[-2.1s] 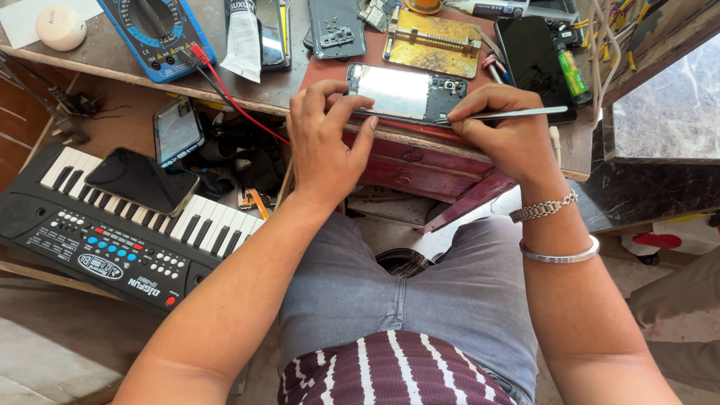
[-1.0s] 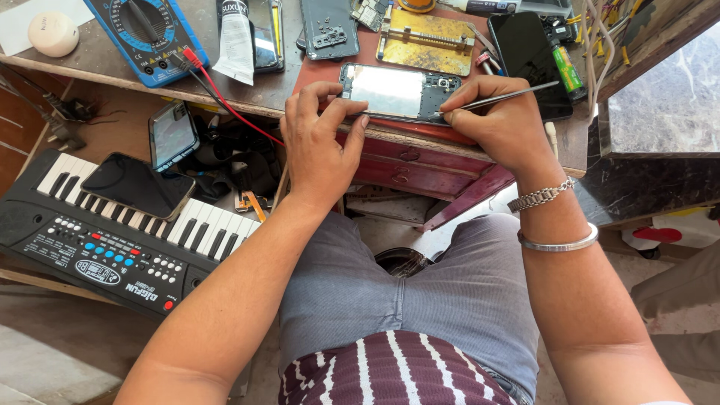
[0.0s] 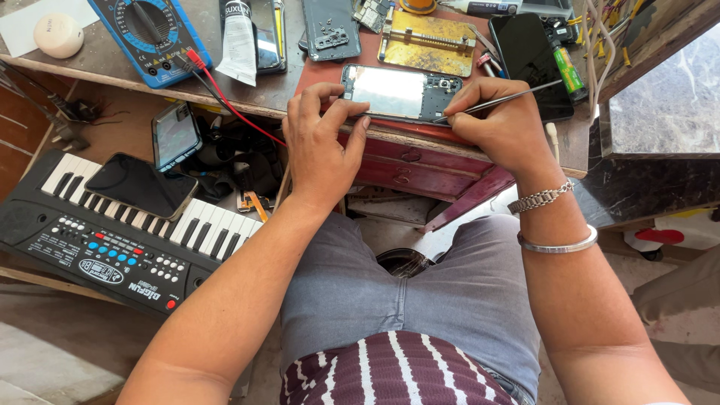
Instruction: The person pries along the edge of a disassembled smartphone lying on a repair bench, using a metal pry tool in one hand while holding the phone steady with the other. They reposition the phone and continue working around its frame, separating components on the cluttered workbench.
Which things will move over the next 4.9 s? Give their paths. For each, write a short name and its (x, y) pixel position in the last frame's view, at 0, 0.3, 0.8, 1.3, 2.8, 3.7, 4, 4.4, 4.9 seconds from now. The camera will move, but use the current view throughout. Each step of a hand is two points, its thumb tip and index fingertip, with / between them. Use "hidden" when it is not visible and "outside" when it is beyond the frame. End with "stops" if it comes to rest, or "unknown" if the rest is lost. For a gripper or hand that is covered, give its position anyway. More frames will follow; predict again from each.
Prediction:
metal tweezers pry tool: (501, 99) (501, 98) (502, 100) (500, 102) (485, 101) (475, 104) (492, 102) (481, 127) (486, 142)
left hand: (366, 122)/(365, 110) (366, 122)/(364, 109) (365, 122)/(364, 110) (365, 122)/(363, 110) (363, 120)/(362, 111) (364, 121)/(362, 111) (367, 125)/(363, 109) (405, 151)/(400, 139) (413, 161)/(409, 155)
right hand: (453, 117)/(450, 112) (453, 117)/(449, 112) (453, 118)/(451, 115) (453, 120)/(452, 115) (443, 117)/(442, 110) (426, 121)/(429, 114) (437, 117)/(442, 108) (436, 150)/(446, 136) (433, 165)/(438, 148)

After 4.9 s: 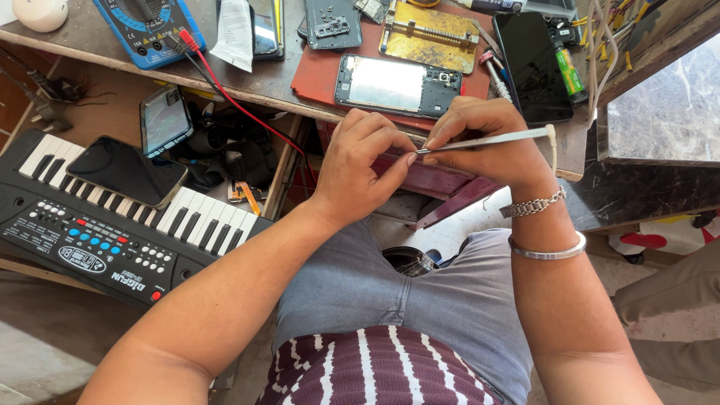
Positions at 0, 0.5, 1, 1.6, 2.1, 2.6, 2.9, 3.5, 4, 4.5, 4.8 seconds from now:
metal tweezers pry tool: (484, 141) (506, 97) (500, 96) (487, 97) (493, 94) (497, 99) (494, 103) (481, 102) (478, 97) (497, 97) (478, 124)
left hand: (410, 158)/(406, 151) (399, 140)/(386, 147) (378, 122)/(382, 100) (389, 131)/(392, 106) (388, 132)/(391, 105) (389, 135)/(392, 106) (403, 143)/(409, 107) stops
right hand: (430, 162)/(435, 146) (463, 108)/(468, 102) (454, 108)/(459, 103) (446, 111)/(450, 106) (443, 109)/(452, 107) (447, 108)/(458, 107) (444, 111)/(453, 111) (438, 115)/(440, 109) (432, 113)/(436, 108) (443, 110)/(452, 106) (434, 138)/(445, 128)

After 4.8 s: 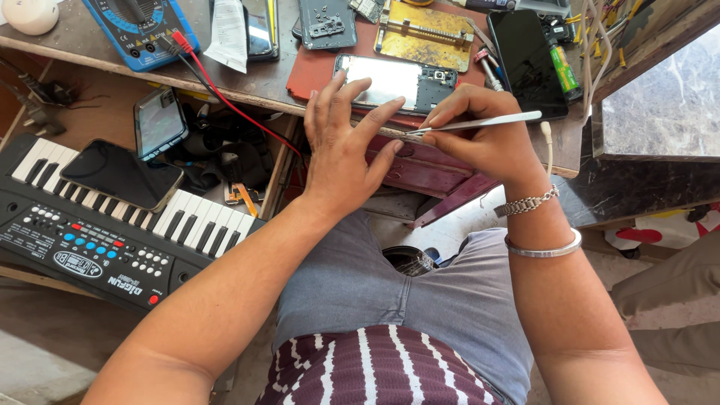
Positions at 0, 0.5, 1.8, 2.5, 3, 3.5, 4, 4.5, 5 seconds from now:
metal tweezers pry tool: (474, 123) (483, 128) (473, 103) (471, 113) (495, 92) (483, 96) (478, 89) (472, 95) (479, 99)
left hand: (399, 145)/(402, 105) (400, 156)/(396, 150) (388, 126)/(385, 101) (385, 129)/(381, 103) (388, 132)/(385, 102) stops
right hand: (430, 137)/(442, 127) (437, 146)/(450, 134) (425, 111)/(435, 111) (424, 120)/(432, 112) (447, 103)/(459, 95) (432, 109)/(441, 105) (431, 104)/(434, 102) (424, 110)/(433, 107) (429, 112)/(440, 106)

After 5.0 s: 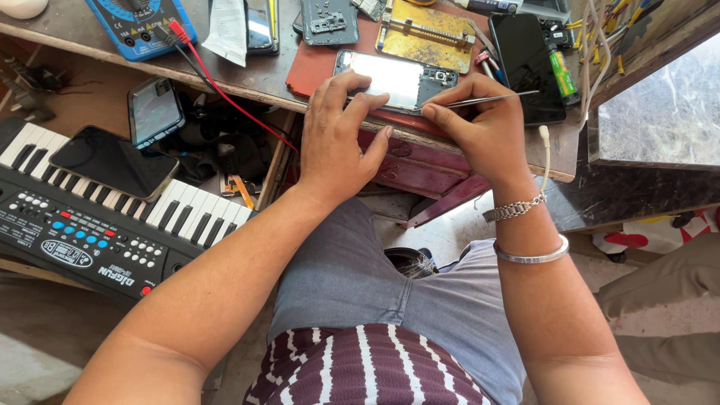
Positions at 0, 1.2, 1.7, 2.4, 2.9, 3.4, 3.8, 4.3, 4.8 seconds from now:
metal tweezers pry tool: (478, 100) (462, 102) (458, 116) (455, 116) (463, 110) (473, 110) (467, 112) (463, 112) (461, 113)
left hand: (386, 132)/(384, 98) (389, 132)/(384, 100) (387, 132)/(382, 97) (392, 120)/(392, 110) (384, 115)/(382, 111) (381, 120)/(378, 116) (377, 116)/(375, 112) (384, 121)/(378, 117) (396, 140)/(398, 132)
right hand: (428, 111)/(439, 106) (414, 111)/(422, 108) (413, 122)/(426, 117) (409, 119)/(420, 114) (418, 112)/(427, 108) (428, 109)/(437, 103) (422, 113)/(431, 108) stops

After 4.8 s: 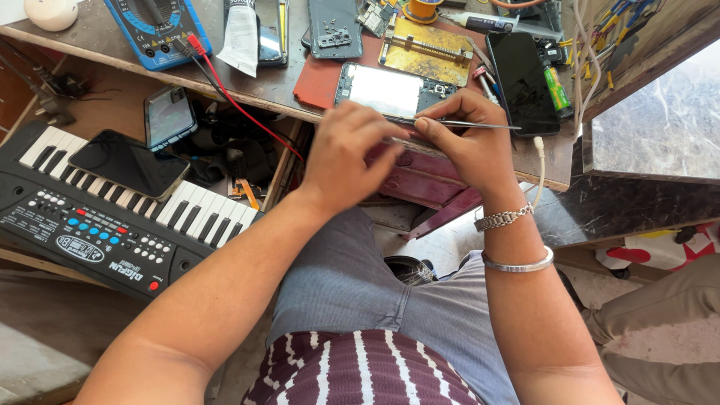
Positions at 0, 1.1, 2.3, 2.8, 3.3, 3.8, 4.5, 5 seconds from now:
metal tweezers pry tool: (460, 124) (445, 116) (451, 118) (454, 119) (467, 116) (460, 118) (459, 123) (454, 126)
left hand: (397, 149)/(399, 140) (386, 116)/(383, 114) (376, 126)/(370, 121) (380, 137)/(385, 118) (344, 113)/(351, 93) (355, 117)/(351, 104) (354, 115)/(360, 107) (355, 115)/(367, 109)
right hand: (420, 124)/(429, 120) (407, 119)/(417, 118) (410, 120)/(420, 119) (413, 118)/(423, 117) (431, 111)/(437, 100) (425, 121)/(430, 113) (423, 126)/(430, 121) (418, 129)/(429, 126)

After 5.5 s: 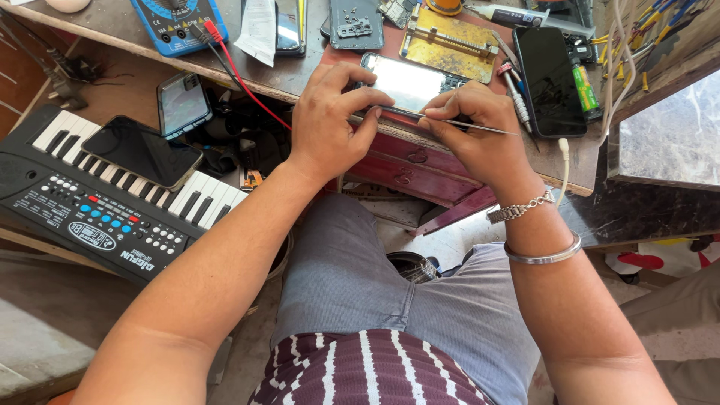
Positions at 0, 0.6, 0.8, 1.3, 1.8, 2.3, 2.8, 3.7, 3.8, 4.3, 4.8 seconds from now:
metal tweezers pry tool: (460, 124) (481, 123) (480, 119) (470, 124) (469, 123) (463, 126) (464, 125) (460, 127) (463, 126) (465, 126) (467, 121)

